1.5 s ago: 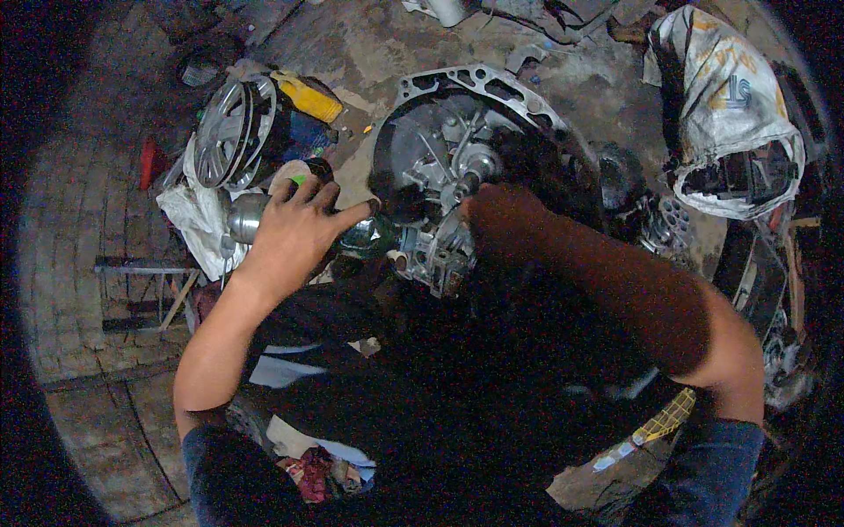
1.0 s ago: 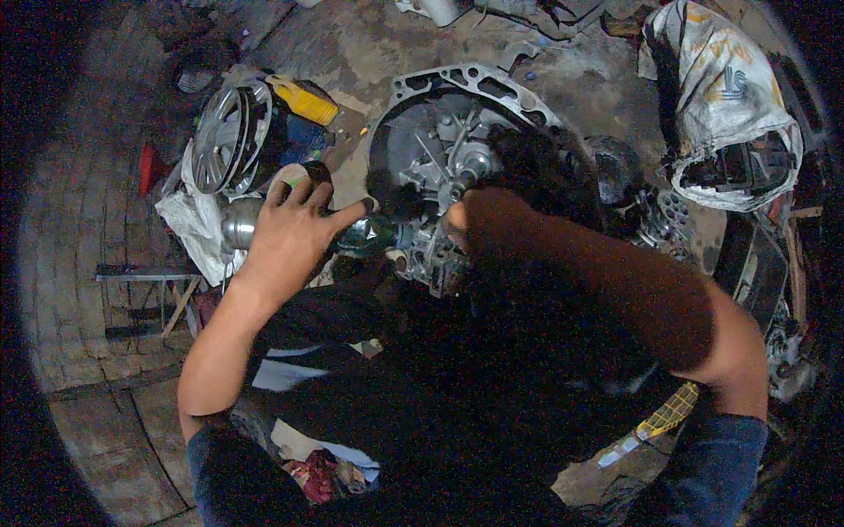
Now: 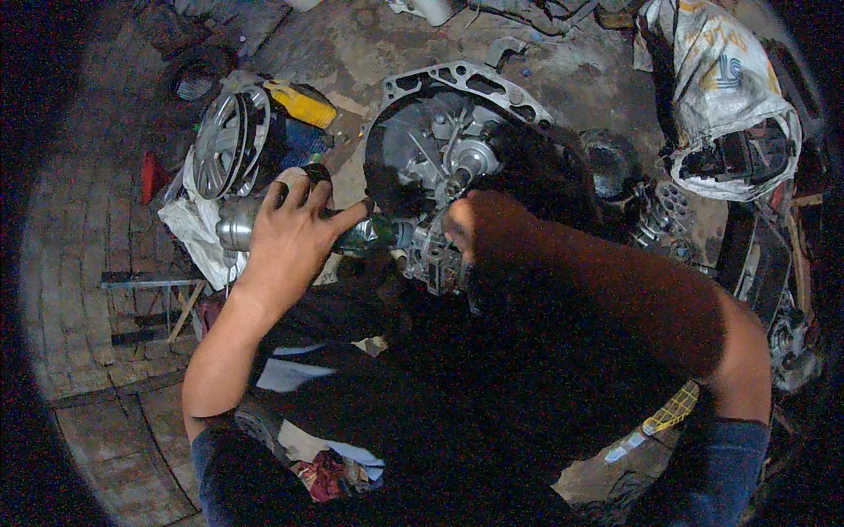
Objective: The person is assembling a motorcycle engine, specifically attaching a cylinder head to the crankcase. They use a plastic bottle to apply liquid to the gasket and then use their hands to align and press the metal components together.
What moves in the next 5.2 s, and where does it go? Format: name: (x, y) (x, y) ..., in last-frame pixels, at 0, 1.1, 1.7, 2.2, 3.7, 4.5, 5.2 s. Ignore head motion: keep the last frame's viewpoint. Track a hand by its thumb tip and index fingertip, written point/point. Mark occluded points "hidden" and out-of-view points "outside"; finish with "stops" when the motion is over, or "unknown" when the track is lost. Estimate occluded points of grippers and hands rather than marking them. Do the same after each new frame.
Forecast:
clear plastic bottle with blue cap: (330, 232) (327, 231) (331, 185) (337, 173) (407, 151) (412, 156) (423, 157)
left hand: (327, 226)/(359, 205) (312, 229)/(344, 200) (339, 220)/(308, 145) (355, 202)/(324, 130) (426, 166)/(399, 135) (431, 170)/(391, 133) (426, 212)/(413, 198)
right hand: (460, 236)/(466, 226) (468, 237)/(468, 225) (466, 234)/(474, 226) (465, 237)/(473, 233) (457, 244)/(461, 234) (469, 229)/(469, 214) (488, 203)/(485, 186)

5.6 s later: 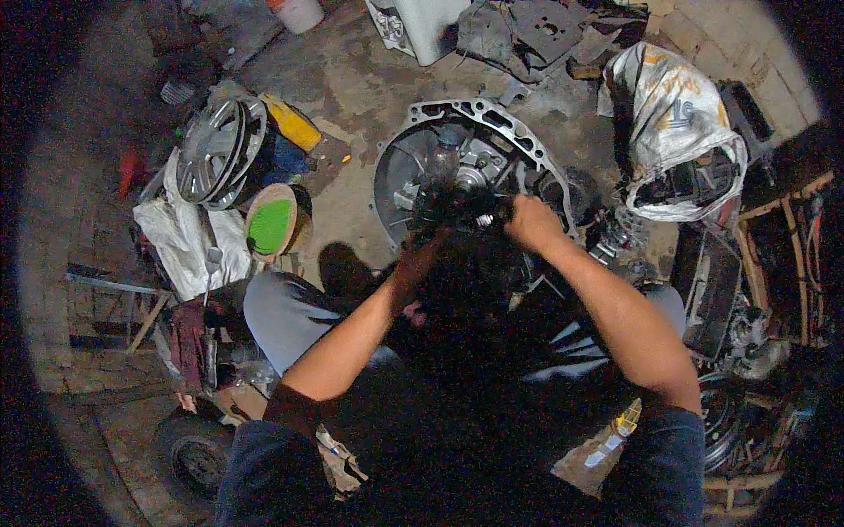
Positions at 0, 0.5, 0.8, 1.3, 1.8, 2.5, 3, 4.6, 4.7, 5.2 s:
silver cylindrical metal engine component: (464, 263) (479, 263) (483, 266) (495, 253) (487, 249) (460, 259) (462, 255) (454, 263) (456, 263) (468, 259)
left hand: (447, 233)/(452, 236) (466, 220)/(455, 220) (464, 233)/(446, 232) (467, 216)/(461, 217) (464, 221)/(463, 218) (470, 235)/(466, 221) (475, 236)/(473, 221) stops
right hand: (507, 224)/(514, 210) (543, 226)/(536, 233) (548, 231)/(543, 233) (577, 222)/(567, 230) (564, 222)/(556, 233) (498, 252)/(503, 241) (492, 287)/(479, 265) (514, 260)/(518, 252) (518, 262)/(523, 256) (502, 297)/(514, 276)

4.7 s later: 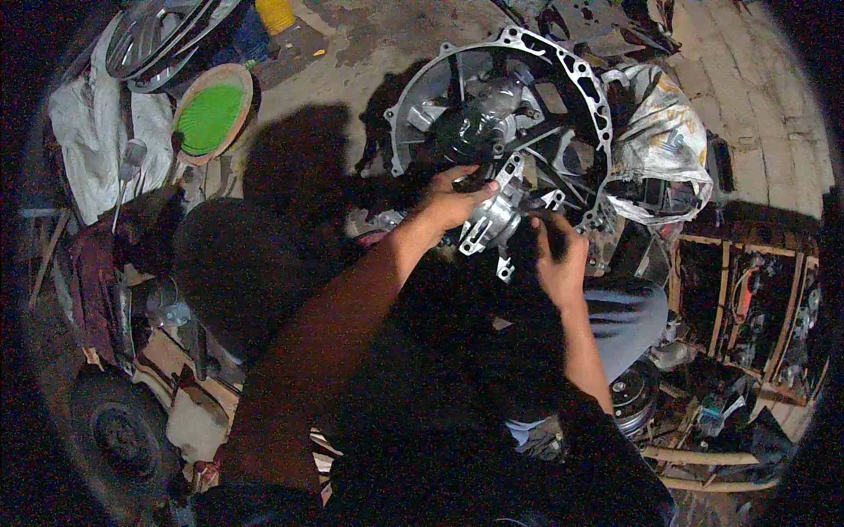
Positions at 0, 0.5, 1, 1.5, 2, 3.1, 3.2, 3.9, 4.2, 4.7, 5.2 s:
left hand: (500, 189)/(476, 174) (491, 186)/(472, 171) (492, 185)/(468, 175) (490, 185)/(469, 174) (486, 188)/(461, 174) (475, 186)/(464, 171) stops
right hand: (538, 225)/(541, 219) (505, 256)/(518, 236) (503, 259)/(510, 256) (496, 260)/(496, 255) (496, 277)/(492, 271) (476, 264)/(478, 268) (478, 262)/(479, 264) (479, 256)/(480, 260) (479, 264)/(481, 257) (480, 263)/(479, 259) (480, 253)/(480, 252)

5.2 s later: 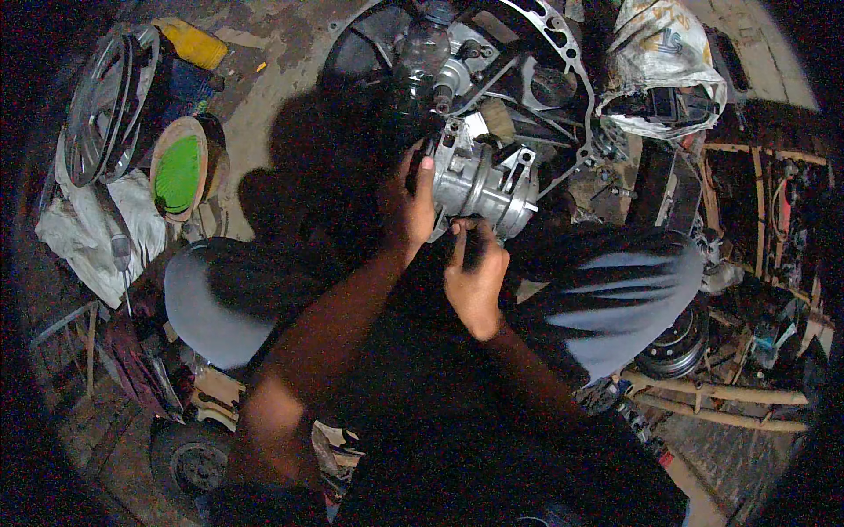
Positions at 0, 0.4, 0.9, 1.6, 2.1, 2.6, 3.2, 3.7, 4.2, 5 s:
right hand: (460, 229)/(461, 227) (458, 228)/(457, 227) (462, 235)/(459, 231) (466, 235)/(466, 229) (454, 239)/(459, 224) (454, 233)/(457, 229) (455, 238)/(456, 231) (472, 248)/(470, 238) (457, 239)/(460, 229) (456, 239)/(456, 234)

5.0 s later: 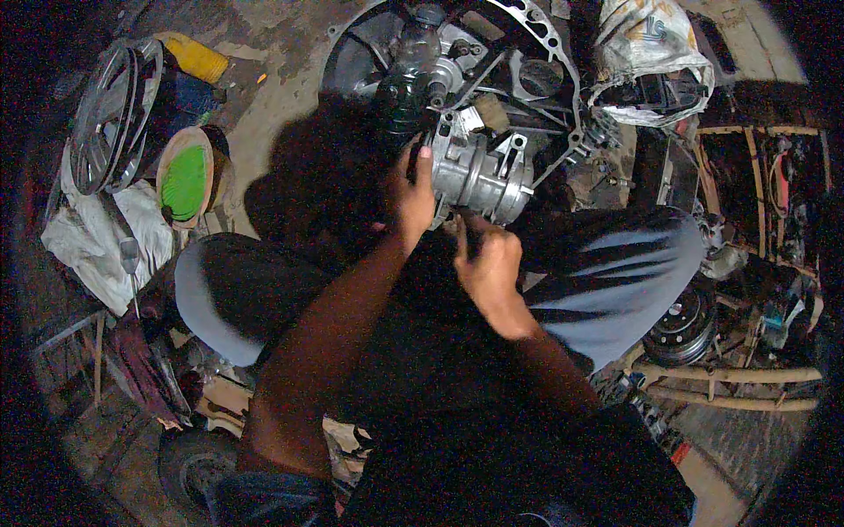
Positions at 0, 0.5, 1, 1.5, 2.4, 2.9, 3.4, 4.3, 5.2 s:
right hand: (459, 228)/(459, 224) (467, 224)/(464, 217) (464, 226)/(460, 218) (461, 229)/(458, 218) (481, 259)/(483, 248) (466, 242)/(474, 236) (456, 233)/(461, 226) (505, 246)/(507, 244) (501, 238)/(503, 238)

